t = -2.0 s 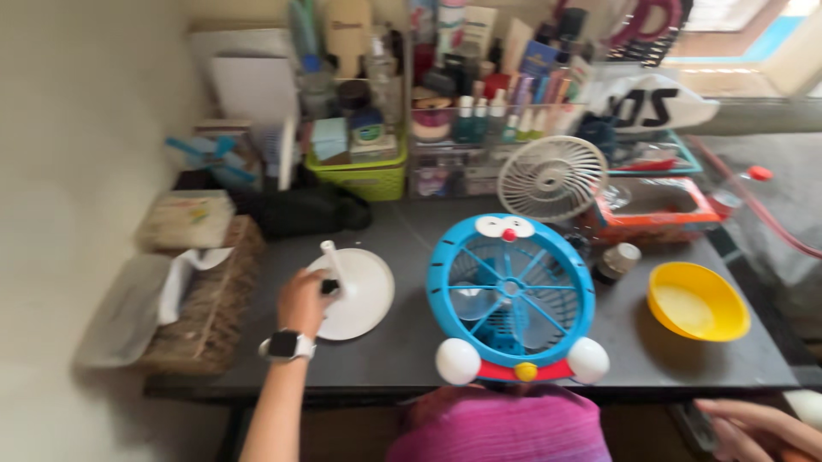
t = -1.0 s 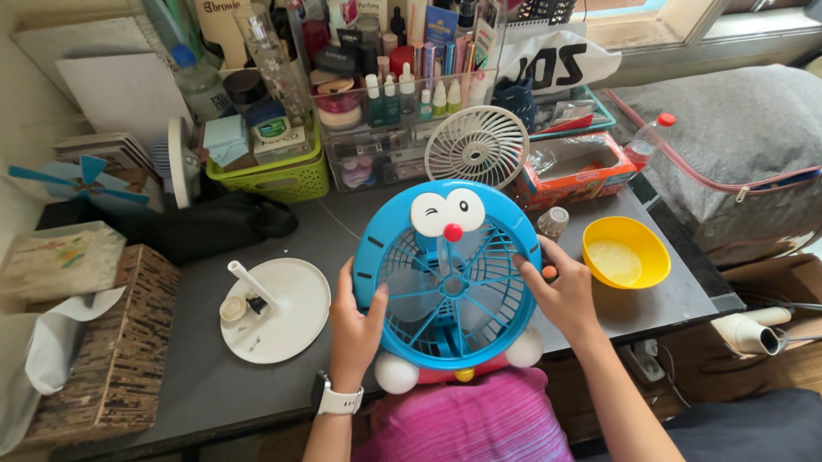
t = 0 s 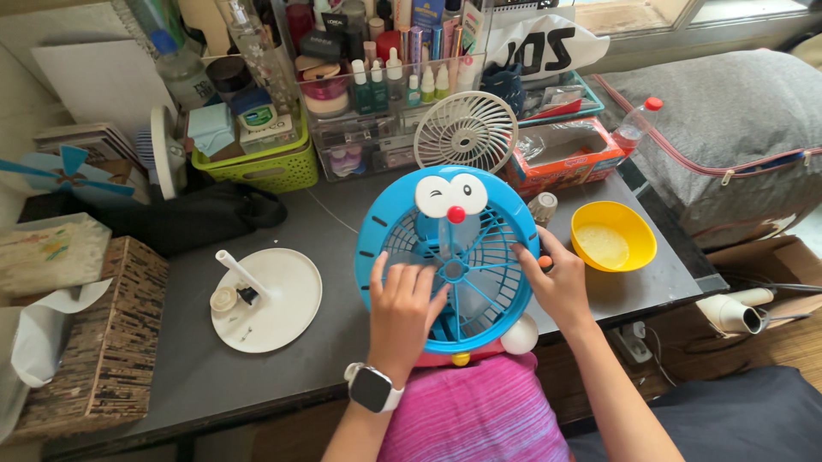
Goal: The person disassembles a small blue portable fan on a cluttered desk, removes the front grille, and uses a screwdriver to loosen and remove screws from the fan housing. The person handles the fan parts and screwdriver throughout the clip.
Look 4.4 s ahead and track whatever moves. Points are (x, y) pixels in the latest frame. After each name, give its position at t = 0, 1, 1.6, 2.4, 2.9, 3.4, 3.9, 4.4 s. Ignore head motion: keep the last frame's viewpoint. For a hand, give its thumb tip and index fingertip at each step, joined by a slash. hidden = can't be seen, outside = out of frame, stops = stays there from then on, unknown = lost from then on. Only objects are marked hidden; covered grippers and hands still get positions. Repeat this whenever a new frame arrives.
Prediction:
blue cartoon portable fan: (450, 266) (446, 264) (441, 272) (440, 262) (441, 259) (433, 262) (433, 259) (439, 255)
orange and dark handled screwdriver: (545, 262) (547, 261) (547, 285) (528, 232) (551, 246) (535, 260) (522, 272) (522, 272)
white dome-shaped fan cap: (519, 335) (518, 332) (520, 352) (501, 325) (497, 320) (509, 317) (520, 314) (513, 307)
left hand: (446, 290)/(434, 267) (378, 266)/(358, 242) (395, 295)/(373, 266) (534, 328)/(482, 270) (527, 322)/(484, 265) (531, 311)/(496, 264) (498, 329)/(517, 260) (490, 342)/(498, 290)
right hand: (515, 249)/(523, 226) (514, 249)/(522, 224) (498, 261)/(521, 231) (487, 230)/(504, 216) (521, 244)/(519, 233) (504, 269)/(520, 249) (547, 268)/(545, 257) (505, 332)/(518, 293)

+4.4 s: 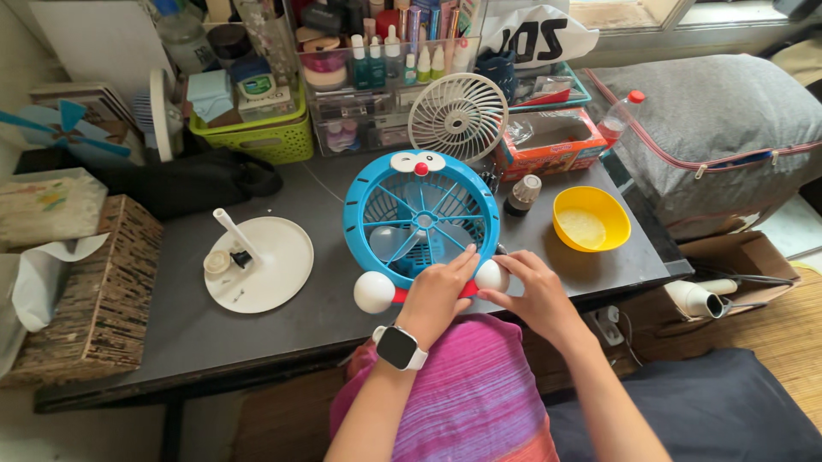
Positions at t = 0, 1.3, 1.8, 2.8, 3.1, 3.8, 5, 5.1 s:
blue cartoon portable fan: (423, 225) (417, 221) (416, 220) (417, 233) (414, 247) (405, 239) (404, 214) (405, 213)
orange and dark handled screwdriver: (500, 245) (500, 245) (500, 245) (500, 245) (500, 245) (500, 245) (524, 241) (512, 245)
left hand: (467, 305)/(476, 256) (396, 303)/(360, 282) (397, 310)/(361, 293) (353, 216)/(373, 209) (345, 241)/(373, 234) (335, 225)/(340, 228) (439, 285)/(432, 279) (441, 284)/(433, 279)
right hand: (481, 295)/(495, 259) (483, 297)/(492, 256) (477, 253)/(477, 245) (407, 303)/(391, 280) (381, 337)/(357, 312) (472, 294)/(471, 272) (532, 244)/(549, 215) (518, 251)/(531, 224)

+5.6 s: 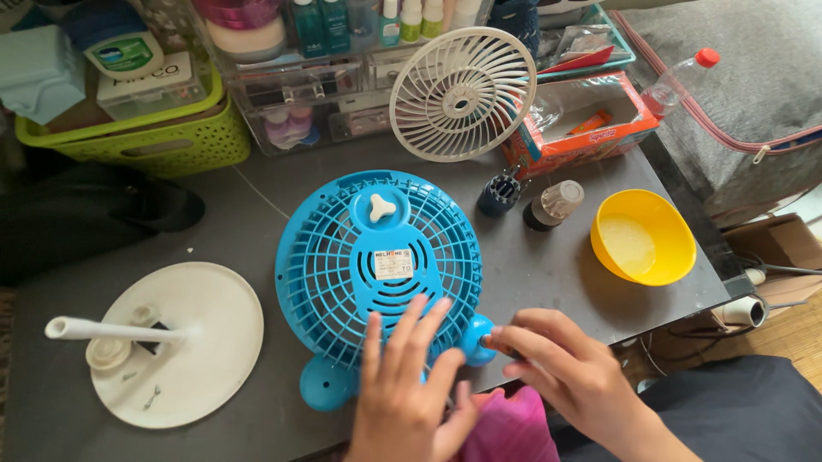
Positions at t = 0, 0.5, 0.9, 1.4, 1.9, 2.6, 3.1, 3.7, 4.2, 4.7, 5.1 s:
blue cartoon portable fan: (379, 276) (382, 286) (383, 288) (389, 292) (395, 301) (395, 305) (392, 307) stops
orange and dark handled screwdriver: (498, 344) (494, 342) (490, 341) (486, 339) hidden hidden hidden hidden (509, 347) (514, 359) (519, 370)
left hand: (462, 384)/(456, 360) (462, 348)/(458, 294) (488, 371)/(505, 306) (491, 357)/(509, 314) (502, 365)/(511, 334) (508, 368)/(513, 344) (502, 368)/(516, 337) (507, 371)/(508, 334) (516, 354)/(505, 340) (500, 360)/(509, 342) (508, 357)/(505, 343)
right hand: (510, 365)/(503, 335) (483, 360)/(487, 331) (545, 388)/(508, 369) (482, 354)/(521, 342) (546, 379)/(516, 372) (564, 392)/(514, 383) (542, 390)/(502, 375) (542, 384)/(511, 358) (494, 375)/(524, 341) (555, 425)/(520, 405) (544, 385)/(523, 375)

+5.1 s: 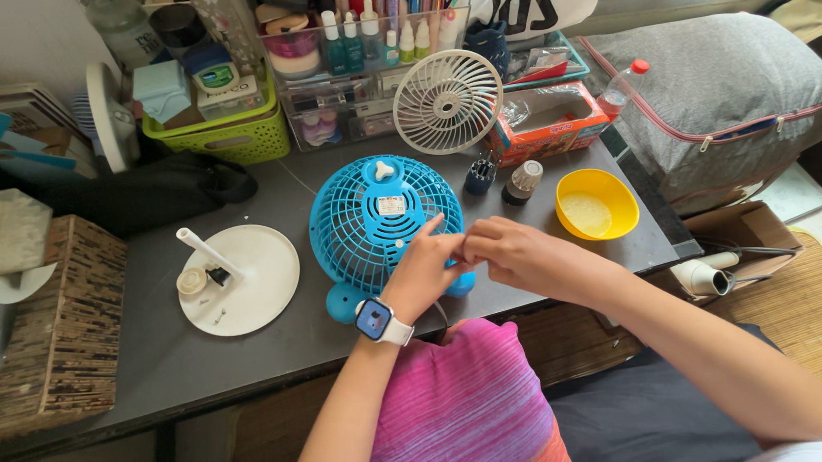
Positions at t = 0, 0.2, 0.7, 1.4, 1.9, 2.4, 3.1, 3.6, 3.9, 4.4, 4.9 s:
blue cartoon portable fan: (387, 231) (386, 230) (390, 229) (400, 231) (406, 230) (406, 228) (389, 233) (379, 231) (376, 232) stops
orange and dark handled screwdriver: (470, 255) (470, 256) (550, 238) (527, 238) (509, 236) (509, 236) (549, 236) (472, 247) (461, 258) (445, 263) (464, 258)
left hand: (472, 265)/(468, 254) (475, 265)/(466, 255) (475, 271)/(472, 270) (455, 298)/(478, 268) (459, 291)/(481, 267) (459, 292)/(482, 266) (451, 259)/(460, 246) (433, 267)/(442, 249) (437, 263)/(442, 235) (451, 270)/(447, 244) (460, 268)/(458, 245)
right hand: (489, 268)/(474, 259) (484, 273)/(469, 254) (558, 251)/(567, 240) (512, 277)/(518, 252) (479, 296)/(482, 253) (485, 290)/(485, 253) (554, 240)/(568, 213) (481, 254)/(479, 218) (471, 272)/(457, 240) (453, 276)/(436, 250) (458, 273)/(466, 249)

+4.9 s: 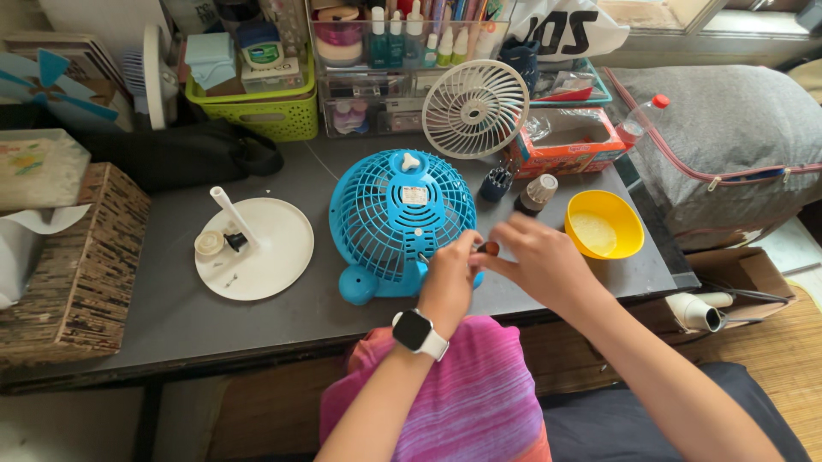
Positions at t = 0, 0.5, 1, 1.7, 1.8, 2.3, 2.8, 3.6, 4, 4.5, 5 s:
orange and dark handled screwdriver: (487, 249) (476, 253) (479, 251) (483, 248) (484, 248) hidden hidden (506, 254) stops
left hand: (479, 260)/(481, 238) (485, 262)/(485, 230) (490, 264)/(488, 237) (489, 267)/(484, 246) (490, 266)/(480, 244) (486, 267)/(486, 241) (494, 269)/(489, 247) (421, 247)/(417, 228) (421, 246)/(417, 227) (416, 242)/(415, 224) (478, 264)/(477, 244)
right hand: (479, 262)/(489, 242) (496, 264)/(491, 252) (500, 269)/(488, 263) (499, 275)/(489, 263) (483, 271)/(486, 250) (500, 275)/(482, 264) (502, 274)/(493, 264) (509, 273)/(514, 267) (463, 299)/(476, 249) (459, 293)/(471, 252) (468, 292)/(478, 254)

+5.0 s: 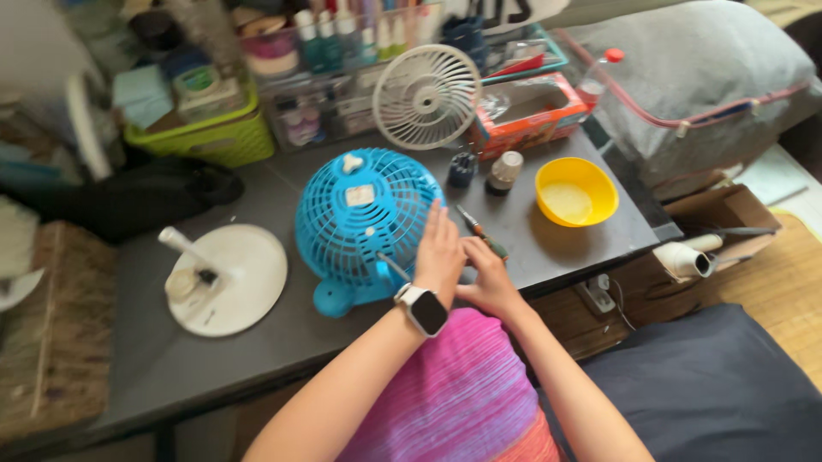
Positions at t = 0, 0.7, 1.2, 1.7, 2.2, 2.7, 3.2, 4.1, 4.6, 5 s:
blue cartoon portable fan: (370, 225) (381, 218) (384, 219) (382, 220) (381, 219) (378, 217) (373, 212) (331, 173) (310, 209) (277, 240)
white dome-shaped fan cap: hidden (458, 266) (485, 258) (480, 247) stops
left hand: (452, 254)/(450, 233) (437, 272)/(454, 236) (450, 249)/(454, 240) (437, 277)/(449, 249) (437, 267)/(446, 243) (446, 270)/(458, 224) (437, 252)/(452, 212) (396, 219)/(359, 174) (324, 265)/(281, 241) (276, 330)/(245, 306)
right hand: (446, 284)/(450, 244) (455, 283)/(460, 245) (487, 279)/(496, 234) (484, 270)/(496, 242) (468, 249)/(443, 253) (465, 247)/(445, 245) (464, 244)/(443, 233) (387, 228)/(392, 163) (344, 268)/(289, 214) (285, 337)/(226, 289)

